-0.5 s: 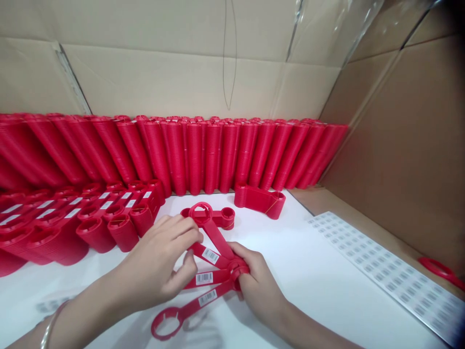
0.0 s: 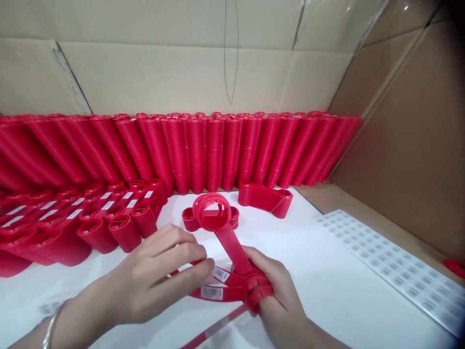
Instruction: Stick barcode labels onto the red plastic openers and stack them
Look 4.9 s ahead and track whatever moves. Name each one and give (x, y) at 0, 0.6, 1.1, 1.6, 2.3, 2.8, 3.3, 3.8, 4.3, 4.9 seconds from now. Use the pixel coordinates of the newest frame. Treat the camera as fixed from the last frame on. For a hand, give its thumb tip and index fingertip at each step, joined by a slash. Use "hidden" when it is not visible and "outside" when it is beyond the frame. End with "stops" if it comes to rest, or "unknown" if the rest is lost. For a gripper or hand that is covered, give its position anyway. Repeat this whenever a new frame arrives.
bunch of red plastic openers: (231, 267) (240, 271) (202, 299) (203, 299) (199, 309) (198, 311) (198, 311) (196, 316) (196, 317) (195, 300)
small white barcode label: hidden hidden hidden hidden (199, 277) (199, 277) (200, 276) (197, 278) (197, 279) (184, 308)
left hand: (197, 269)/(213, 274) (191, 284)/(216, 282) (182, 268)/(184, 279) (176, 291)/(189, 286) (196, 272)/(190, 285) (197, 271)/(191, 286) (192, 275)/(189, 287) (204, 279)/(184, 277) (176, 250)/(174, 242) (173, 280)/(177, 285)
right hand: (250, 291)/(222, 261) (254, 291)/(231, 261) (231, 309)/(192, 275) (228, 301)/(196, 274) (227, 306)/(190, 286) (226, 309)/(189, 293) (226, 310)/(189, 294) (228, 322)/(191, 311) (226, 320)/(186, 292) (220, 312)/(185, 284)

